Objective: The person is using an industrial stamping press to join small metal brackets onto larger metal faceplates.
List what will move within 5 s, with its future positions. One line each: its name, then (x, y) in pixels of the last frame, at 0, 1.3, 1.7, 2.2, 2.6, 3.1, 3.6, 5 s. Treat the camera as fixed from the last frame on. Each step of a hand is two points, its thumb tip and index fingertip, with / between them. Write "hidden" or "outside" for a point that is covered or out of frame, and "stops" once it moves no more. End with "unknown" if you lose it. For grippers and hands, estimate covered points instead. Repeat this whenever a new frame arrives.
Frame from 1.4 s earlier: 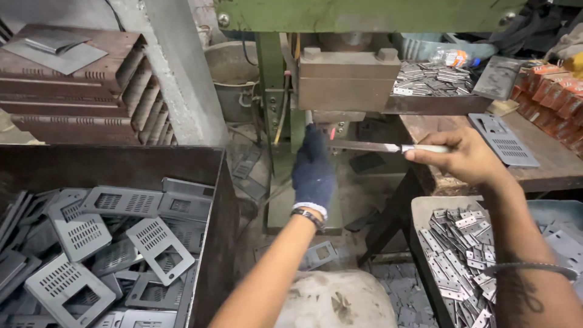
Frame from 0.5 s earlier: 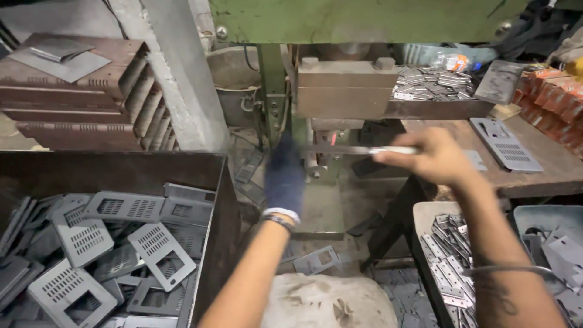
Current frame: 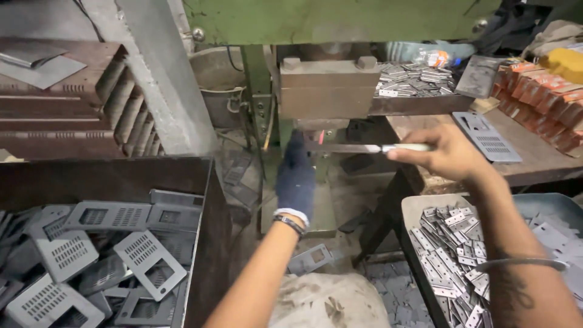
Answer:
flat metal file with white handle: (366, 149) (340, 149) (330, 152) (344, 154) (372, 154) (350, 148) (330, 148) (333, 138)
left hand: (301, 148)/(298, 130) (272, 136)/(286, 147) (268, 143)/(283, 148) (282, 143)/(293, 152) (300, 140)/(304, 137) (289, 150)/(287, 146) (266, 137)/(281, 137) (265, 124)/(268, 123)
right hand: (394, 157)/(401, 158) (372, 161)/(380, 160) (360, 164)/(370, 161) (372, 167)/(384, 166) (403, 166)/(409, 162) (378, 161)/(391, 166) (359, 162)/(370, 159) (356, 147)/(367, 143)

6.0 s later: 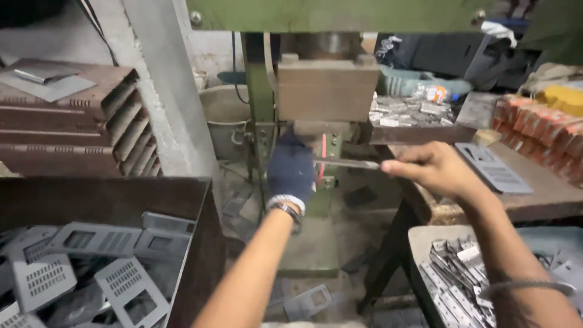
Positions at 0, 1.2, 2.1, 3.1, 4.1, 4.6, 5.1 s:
flat metal file with white handle: (364, 165) (371, 179) (328, 157) (369, 187) (331, 168) (380, 201) (337, 170)
left hand: (299, 142)/(301, 134) (303, 146)/(302, 138) (284, 118)/(281, 117) (312, 138)/(315, 133) (288, 124)/(286, 131) (324, 151)/(320, 153) (286, 130)/(285, 140)
right hand: (388, 169)/(401, 176) (391, 188)/(404, 192) (340, 170)/(351, 169) (396, 207)/(393, 189) (343, 182)/(346, 175) (406, 226)/(404, 210) (362, 188)/(358, 177)

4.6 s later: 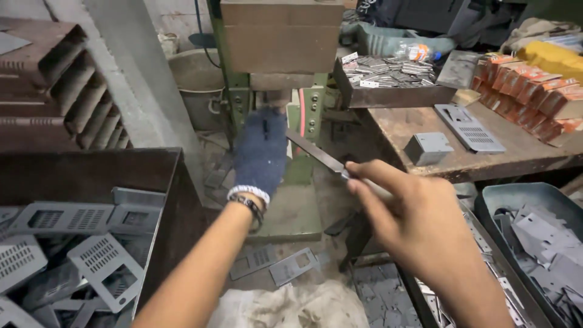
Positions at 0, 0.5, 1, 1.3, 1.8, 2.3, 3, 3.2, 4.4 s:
flat metal file with white handle: (332, 164) (290, 135) (327, 129) (268, 147) (323, 140) (342, 148) (287, 136) (358, 136) (274, 129)
left hand: (276, 114)/(273, 117) (235, 93)/(236, 105) (247, 128)/(256, 144) (202, 154)/(209, 168) (239, 135)/(252, 156) (263, 138)/(275, 159) (211, 132)/(213, 131) (287, 128)/(289, 122) (200, 130)/(198, 129)
right hand: (354, 188)/(353, 171) (312, 152)/(309, 140) (361, 125)/(368, 128) (297, 145)/(314, 148) (351, 140)/(364, 145) (370, 149)/(385, 157) (317, 134)/(333, 141) (390, 134)/(403, 144) (302, 125)/(321, 134)

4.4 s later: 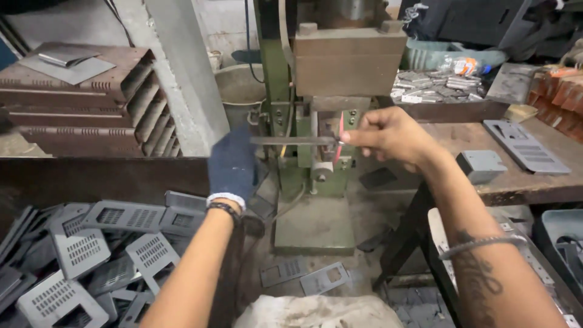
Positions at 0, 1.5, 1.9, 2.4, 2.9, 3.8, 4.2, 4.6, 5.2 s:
flat metal file with white handle: (319, 140) (330, 141) (379, 141) (392, 143) (336, 150) (355, 139) (389, 139) (352, 138) (324, 139)
left hand: (251, 141)/(248, 139) (256, 135)/(257, 129) (295, 150)/(304, 141) (309, 138)/(306, 139) (265, 124)/(264, 137) (275, 138)/(274, 136) (303, 131)/(307, 145) (282, 140)/(278, 121) (260, 150)/(260, 130)
right hand: (347, 137)/(365, 146) (360, 138)/(377, 148) (406, 133)/(430, 146) (421, 137)/(442, 150) (364, 151)/(383, 164) (382, 135)/(399, 148) (417, 129)/(447, 143) (376, 134)/(394, 148) (341, 135)/(369, 150)

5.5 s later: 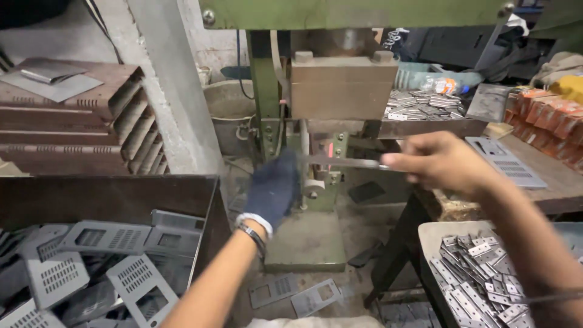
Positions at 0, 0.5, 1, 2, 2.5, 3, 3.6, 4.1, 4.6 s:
flat metal file with white handle: (364, 164) (332, 159) (401, 163) (326, 159) (338, 161) (412, 159) (317, 261) (276, 286) (280, 291)
left hand: (292, 165)/(291, 147) (264, 132)/(267, 146) (314, 157)/(321, 186) (262, 139)/(261, 133) (270, 158)/(272, 157) (304, 151)/(312, 173) (324, 241)/(334, 244) (279, 254)/(287, 257) (284, 258)/(292, 265)
right hand: (384, 159)/(414, 173) (353, 165)/(377, 182) (431, 158)/(458, 173) (346, 160)/(366, 181) (359, 161)/(379, 181) (444, 161)/(460, 184) (346, 292)/(361, 297) (322, 180)/(323, 158) (334, 182)/(346, 177)

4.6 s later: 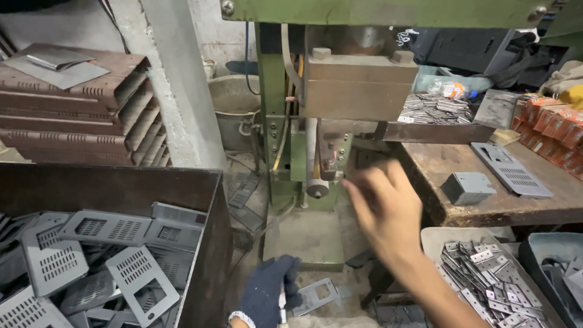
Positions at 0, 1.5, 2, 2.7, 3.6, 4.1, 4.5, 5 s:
flat metal file with white handle: (281, 293) (320, 162) (358, 163) (367, 169) (364, 202) (360, 189) (368, 204) (357, 208)
left hand: (286, 259)/(295, 267) (278, 158)/(287, 160) (299, 167)/(303, 150) (299, 147)/(313, 168) (316, 178)/(327, 184) (358, 172)/(371, 177) (374, 212)/(374, 205) (364, 213)/(364, 199)
right hand: (346, 184)/(358, 180) (337, 164)/(370, 167) (383, 169)/(406, 175) (388, 179)/(419, 183) (380, 222)/(384, 240) (366, 198)/(384, 229) (372, 218)/(382, 248) (360, 219)/(362, 244)

